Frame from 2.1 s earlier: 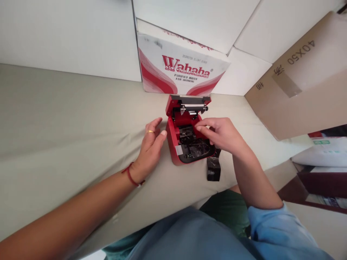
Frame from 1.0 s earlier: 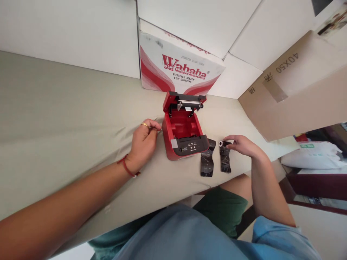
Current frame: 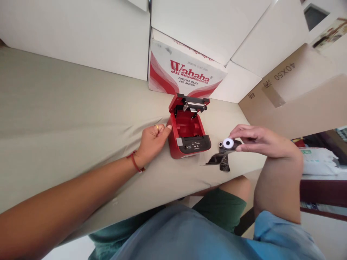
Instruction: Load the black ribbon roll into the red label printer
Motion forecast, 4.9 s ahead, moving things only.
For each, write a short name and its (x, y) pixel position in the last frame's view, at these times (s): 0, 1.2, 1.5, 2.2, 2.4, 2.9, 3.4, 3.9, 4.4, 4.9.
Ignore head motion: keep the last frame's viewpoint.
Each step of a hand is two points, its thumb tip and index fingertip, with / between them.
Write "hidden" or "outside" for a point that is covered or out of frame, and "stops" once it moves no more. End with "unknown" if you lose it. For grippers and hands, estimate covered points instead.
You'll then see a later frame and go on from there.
red label printer: (189, 131) (184, 125) (187, 127) (188, 126) (188, 126) (188, 129) stops
wide black ribbon roll: (227, 148) (187, 132) (186, 129) (188, 130) (189, 131) (195, 143) (194, 140) (192, 143) (190, 132) (188, 132)
left hand: (173, 126)/(156, 137) (185, 148)/(188, 147) (183, 149)/(191, 144) (187, 152)/(194, 151) (187, 153)/(194, 152) (183, 153)/(195, 153) (176, 140)/(189, 130) (179, 140)/(186, 125) (176, 133)/(171, 104) (160, 124)/(166, 123)
right hand: (235, 149)/(226, 144) (186, 126)/(181, 122) (199, 160)/(190, 153) (224, 106)/(220, 94) (210, 93)/(200, 91) (205, 134)/(195, 128) (206, 133)/(195, 129) (202, 157)/(195, 145) (201, 157)/(194, 146) (192, 123)/(186, 126)

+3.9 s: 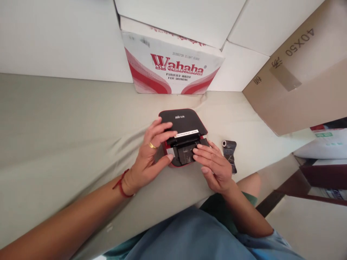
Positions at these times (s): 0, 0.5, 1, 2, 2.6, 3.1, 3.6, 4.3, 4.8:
narrow black ribbon roll: (229, 152) (229, 152) (229, 152) hidden (230, 151) (238, 148) (191, 136) (181, 131) (179, 138)
wide black ribbon roll: (187, 153) (183, 140) (182, 138) (228, 154) (205, 173) stops
left hand: (171, 151)/(176, 134) (166, 144)/(156, 111) (150, 133)/(157, 130) (157, 139)/(159, 136) (155, 144)/(157, 144) (157, 143)/(160, 145) (161, 149)/(165, 140) (182, 165)/(192, 149) (182, 164)/(186, 152)
right hand: (200, 168)/(189, 157) (200, 167)/(189, 157) (187, 126)/(181, 130) (225, 138)/(221, 136) (234, 147)/(230, 142) (240, 148)/(237, 141) (194, 133)/(183, 124) (182, 129)/(177, 124) (200, 168)/(189, 155)

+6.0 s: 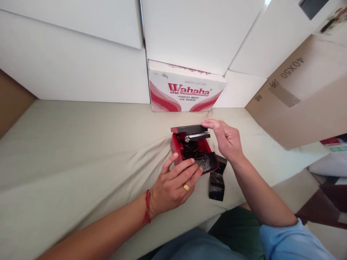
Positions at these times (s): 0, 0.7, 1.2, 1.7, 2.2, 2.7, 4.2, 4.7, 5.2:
narrow black ribbon roll: (194, 154) (201, 162) (201, 162) (201, 162) (201, 162) (201, 162) (231, 165) (230, 175) (223, 181)
left hand: (192, 178)/(202, 172) (183, 170)/(192, 153) (177, 159)/(189, 153) (184, 165)/(173, 130) (183, 161)/(176, 132) (185, 162)/(175, 132) unknown
right hand: (214, 124)/(199, 126) (212, 151)/(202, 145) (216, 171)/(203, 165) (218, 180)/(207, 172) (219, 176)/(207, 170) (216, 176)/(206, 173) (238, 156)/(240, 153) (222, 156)/(219, 157) (219, 166)/(216, 160)

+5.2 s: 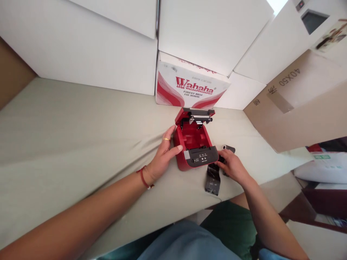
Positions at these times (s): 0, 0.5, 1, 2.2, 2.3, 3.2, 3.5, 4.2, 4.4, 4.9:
wide black ribbon roll: (213, 176) (215, 155) (194, 144) (194, 142) (196, 143) (202, 156) (199, 156) stops
left hand: (181, 145)/(176, 125) (169, 137)/(169, 131) (195, 176)/(210, 163) (193, 167)/(201, 163) (193, 166)/(200, 162) (190, 167)/(201, 161) (182, 156)/(194, 140) unknown
right hand: (216, 161)/(213, 156) (217, 151)/(211, 142) (193, 137)/(186, 130) (212, 163)/(205, 148) (223, 132)/(217, 121) (213, 145)/(203, 140) (213, 145)/(202, 141) (211, 172)/(206, 159) (210, 170)/(206, 158) (209, 170)/(207, 158)

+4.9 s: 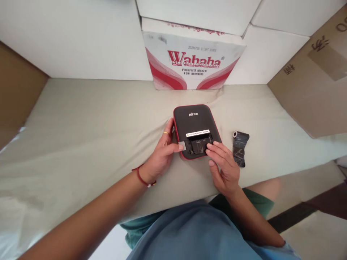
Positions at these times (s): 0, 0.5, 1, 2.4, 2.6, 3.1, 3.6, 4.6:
wide black ribbon roll: (200, 146) (200, 146) (199, 132) (197, 132) (198, 129) (199, 127) (198, 123) (223, 143)
left hand: (182, 146)/(178, 115) (184, 145)/(175, 116) (184, 146)/(176, 118) (177, 134)/(178, 123) (175, 132)/(178, 125) (168, 182)/(169, 161) (156, 209)/(163, 190) (123, 169)/(124, 152)
right hand: (210, 161)/(204, 150) (217, 141)/(207, 140) (200, 125)/(193, 118) (203, 129)/(200, 122) (201, 125)/(200, 121) (203, 126)/(200, 123) (200, 121)/(191, 116) (225, 154)/(214, 151)

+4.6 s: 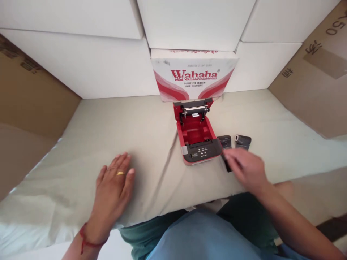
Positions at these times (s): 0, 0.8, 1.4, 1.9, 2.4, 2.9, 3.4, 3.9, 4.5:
narrow black ribbon roll: (243, 142) (243, 142) (250, 144) (200, 147) (194, 139) (181, 141) (195, 136) (196, 135) (200, 147)
wide black ribbon roll: (224, 147) (214, 123) stops
left hand: (134, 172)/(135, 157) (152, 145)/(153, 139) (184, 131)/(181, 119) (185, 131)/(182, 118) (186, 131)/(182, 117) (185, 131)/(182, 118) (202, 165)/(213, 155) (204, 165)/(214, 156) (204, 165)/(214, 158)
right hand: (227, 157)/(216, 154) (257, 143)/(252, 141) (261, 145)/(259, 140) (216, 144)/(206, 137) (203, 133)/(194, 127) (213, 170)/(199, 156) (217, 167)/(204, 158) (220, 99)/(212, 89) (221, 136)/(207, 136)

